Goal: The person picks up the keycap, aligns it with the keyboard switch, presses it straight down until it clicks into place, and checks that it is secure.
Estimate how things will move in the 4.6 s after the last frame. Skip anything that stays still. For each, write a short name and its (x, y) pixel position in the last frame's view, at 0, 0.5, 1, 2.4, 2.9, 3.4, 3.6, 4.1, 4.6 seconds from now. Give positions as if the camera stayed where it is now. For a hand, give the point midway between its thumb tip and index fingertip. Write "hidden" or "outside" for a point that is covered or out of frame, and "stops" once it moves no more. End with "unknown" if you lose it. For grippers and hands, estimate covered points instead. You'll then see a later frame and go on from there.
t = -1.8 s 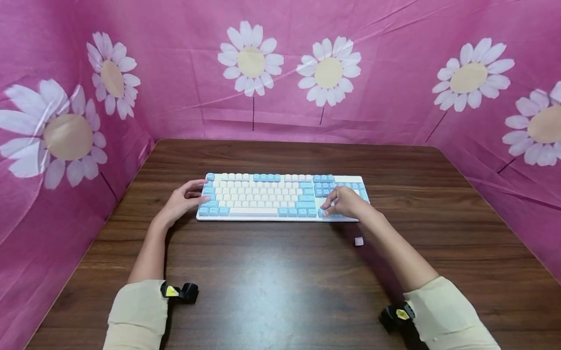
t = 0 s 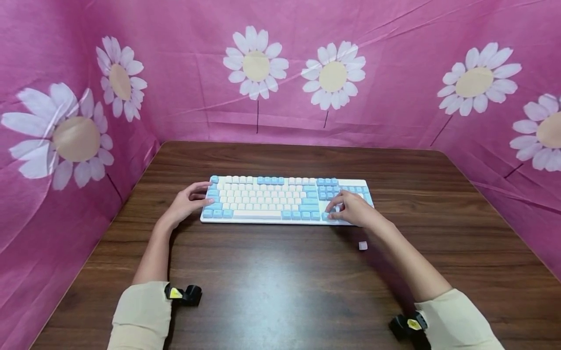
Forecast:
white keycap: (363, 246) (363, 246) (363, 246) (362, 245) (362, 244) (363, 244) (363, 243) (363, 239) (365, 229)
right hand: (334, 216) (344, 209) (364, 215) (368, 248) (368, 249) (369, 249) (369, 248) (368, 244) (372, 233)

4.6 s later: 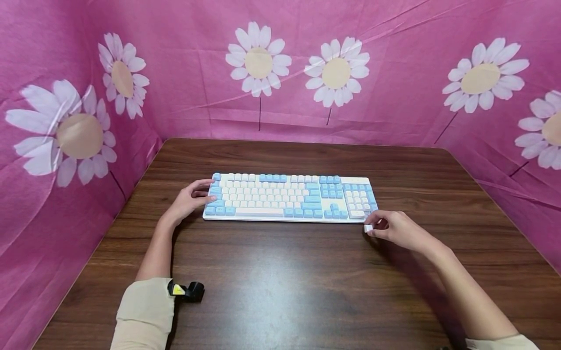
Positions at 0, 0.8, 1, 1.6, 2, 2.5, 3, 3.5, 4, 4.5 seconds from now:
white keycap: (368, 227) (371, 215) stops
right hand: (375, 231) (379, 216) stops

